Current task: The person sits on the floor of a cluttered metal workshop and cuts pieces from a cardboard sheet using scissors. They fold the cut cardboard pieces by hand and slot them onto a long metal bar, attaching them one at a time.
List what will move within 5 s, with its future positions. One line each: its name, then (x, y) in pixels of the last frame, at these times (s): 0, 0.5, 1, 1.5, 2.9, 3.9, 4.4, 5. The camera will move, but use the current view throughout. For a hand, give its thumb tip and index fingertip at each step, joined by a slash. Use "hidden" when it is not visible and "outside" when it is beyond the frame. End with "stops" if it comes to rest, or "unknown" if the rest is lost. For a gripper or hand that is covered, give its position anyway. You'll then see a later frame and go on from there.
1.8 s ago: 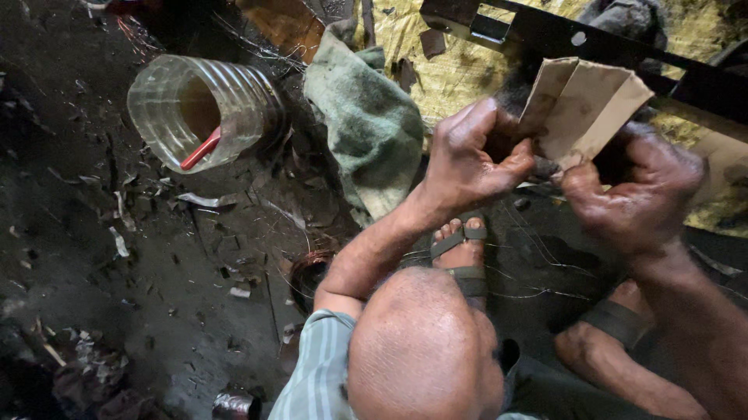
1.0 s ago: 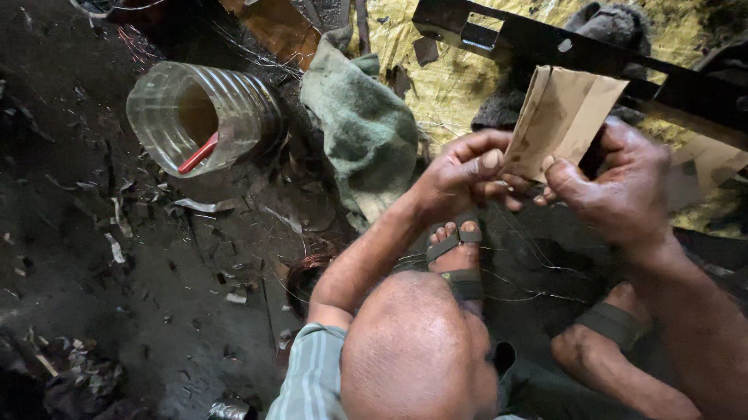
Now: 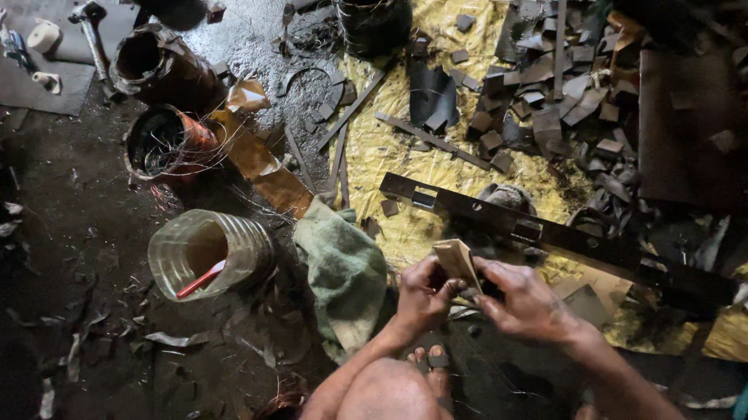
folded brown cardboard piece: (458, 264) (476, 269) (467, 287) (485, 251) (441, 193) (445, 195) (447, 200) (443, 206)
left hand: (464, 281)/(457, 270) (471, 306)/(474, 280) (438, 284)/(468, 269) (425, 237)/(433, 227) (437, 208)/(441, 180) (427, 220)/(433, 200) (425, 210)/(434, 199) (417, 214)/(428, 207)
right hand: (479, 300)/(475, 259) (484, 294)/(480, 278) (478, 308)/(477, 256) (502, 272)/(497, 259) (434, 202)/(448, 192) (434, 203)/(445, 181) (451, 224)/(443, 187) (453, 234)/(426, 188)

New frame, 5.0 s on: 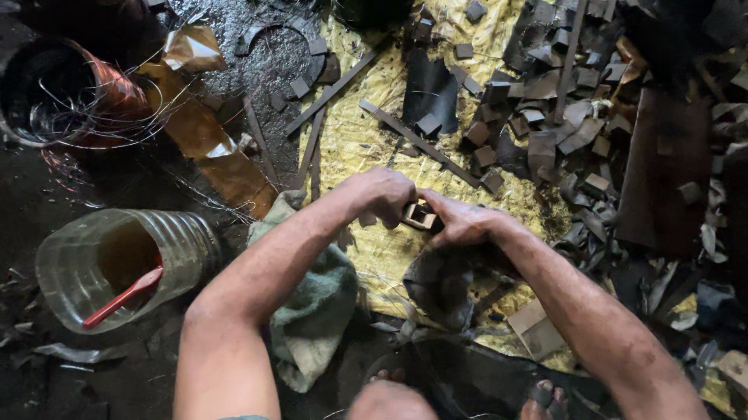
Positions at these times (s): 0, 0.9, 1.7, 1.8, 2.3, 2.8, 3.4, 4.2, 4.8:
folded brown cardboard piece: (420, 216) (426, 214) (432, 210) (430, 211) (434, 210) (437, 218) (439, 218) (430, 211) (434, 217)
left hand: (390, 221)/(402, 213) (424, 234)/(393, 221) (435, 214)/(402, 215) (436, 214)/(402, 214) (435, 211)/(403, 215) (421, 225)/(399, 217) (407, 225)/(390, 211) (422, 210)/(406, 214) (427, 218)/(408, 214)
right hand: (427, 248)/(403, 193) (442, 241)/(422, 216) (449, 240)/(426, 209) (448, 240)/(422, 205) (448, 239)/(429, 210) (454, 243)/(435, 213) (458, 246)/(439, 215) (437, 240)/(422, 207) (441, 228)/(430, 224)

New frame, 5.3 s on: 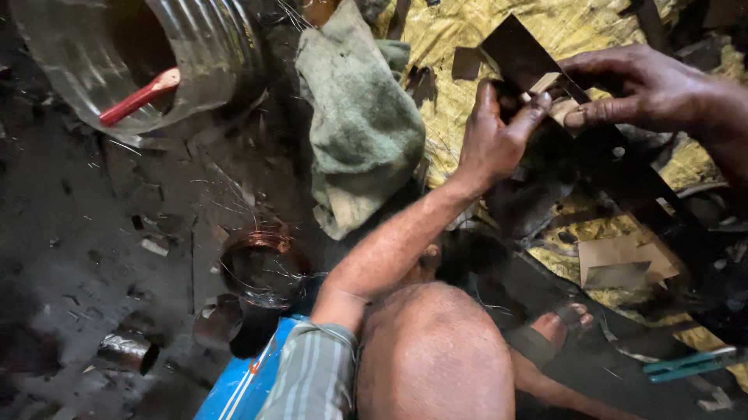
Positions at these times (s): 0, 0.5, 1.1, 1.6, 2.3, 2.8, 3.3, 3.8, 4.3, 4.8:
folded brown cardboard piece: (555, 98) (544, 96) (518, 99) (536, 83) (536, 100) (572, 287) (556, 276) (514, 257) (493, 237) (510, 231)
left hand: (547, 96)/(521, 88) (542, 80)/(518, 95) (512, 56)/(512, 67) (548, 37)/(497, 55) (564, 12)/(552, 21) (495, 223)/(518, 221) (504, 242)/(521, 216) (497, 202)/(515, 198) (491, 191)/(508, 193) (495, 176)/(520, 178)
right hand: (575, 121)/(563, 68) (562, 121)/(543, 88) (537, 115)/(520, 82) (562, 85)/(596, 33) (600, 83)/(602, 70) (632, 226)/(643, 208) (608, 234)/(604, 211) (614, 236)/(561, 230) (555, 276)/(523, 235) (569, 249)/(540, 224)

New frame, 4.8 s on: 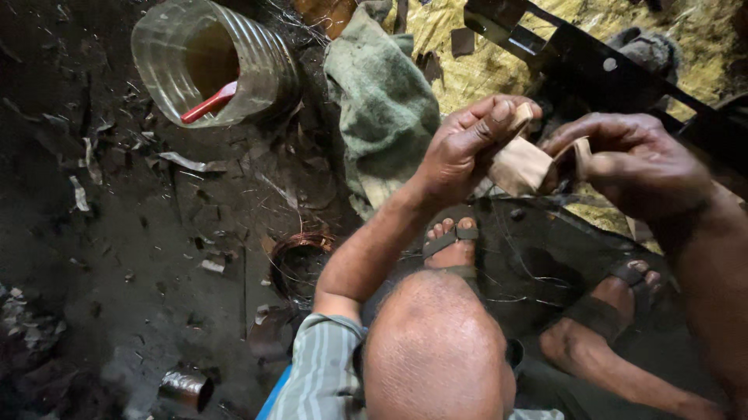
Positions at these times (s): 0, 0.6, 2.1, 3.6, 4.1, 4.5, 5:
folded brown cardboard piece: (532, 161) (519, 137) (529, 62) (529, 54) (536, 52) stops
folded brown cardboard piece: (639, 229) (639, 229) (639, 229) (639, 229) (639, 229) (639, 229) (615, 221)
left hand: (504, 111)/(529, 112) (507, 124)/(497, 95) (522, 106)/(491, 38) unknown
right hand: (591, 156)/(559, 148) (515, 169)/(521, 151) (573, 81)/(571, 56) (568, 42)/(573, 34) (631, 58)/(642, 45) (665, 296)/(706, 259) (606, 242)/(639, 228)

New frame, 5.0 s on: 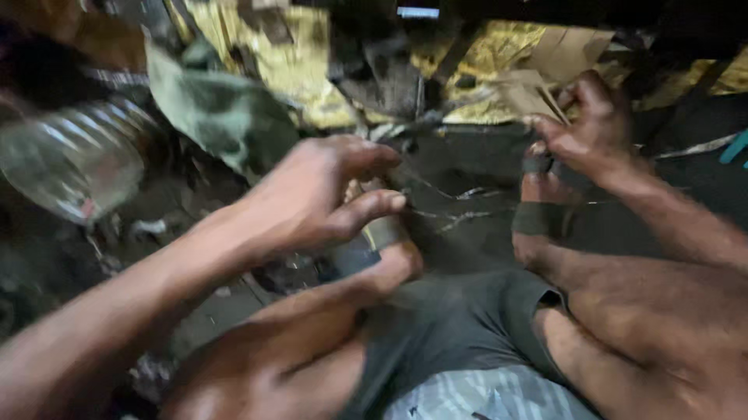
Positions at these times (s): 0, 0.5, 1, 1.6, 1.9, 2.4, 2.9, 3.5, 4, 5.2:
folded brown cardboard piece: (532, 96) (488, 138) (462, 142) (455, 162) (447, 151) (455, 140) (464, 137) (472, 139) (470, 106) (512, 54)
left hand: (391, 201)/(385, 152) (468, 155)/(471, 136) (435, 139)/(436, 125) (432, 155)/(404, 163) (423, 146)/(396, 157) (419, 119)/(424, 119) (445, 121)/(456, 126) (455, 108)/(458, 128) (426, 96)/(437, 63) (462, 117)/(428, 122)
right hand: (535, 121)/(565, 89) (513, 140)/(512, 112) (493, 137)/(492, 121) (486, 163)/(491, 151) (465, 163)/(475, 144) (471, 142)/(474, 118) (469, 156)/(470, 130) (470, 162)/(475, 130) (485, 125)/(476, 81) (519, 107)/(517, 86)

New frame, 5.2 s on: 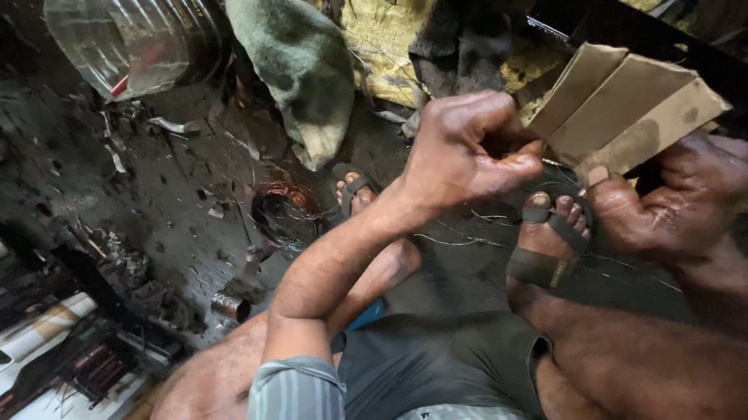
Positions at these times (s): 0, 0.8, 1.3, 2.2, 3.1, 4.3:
folded brown cardboard piece: (625, 113) (650, 100) (651, 110) (593, 163) (555, 166) (548, 69)
left hand: (535, 151)/(498, 142) (534, 141)/(548, 138) (560, 148)/(562, 148) (530, 201)/(563, 149) (538, 101)/(581, 60) (508, 74)/(540, 28)
right hand: (595, 165)/(602, 142) (603, 155)/(611, 145) (588, 161)/(595, 150) (570, 197)/(587, 167) (552, 215)/(575, 185) (537, 114)/(529, 89)

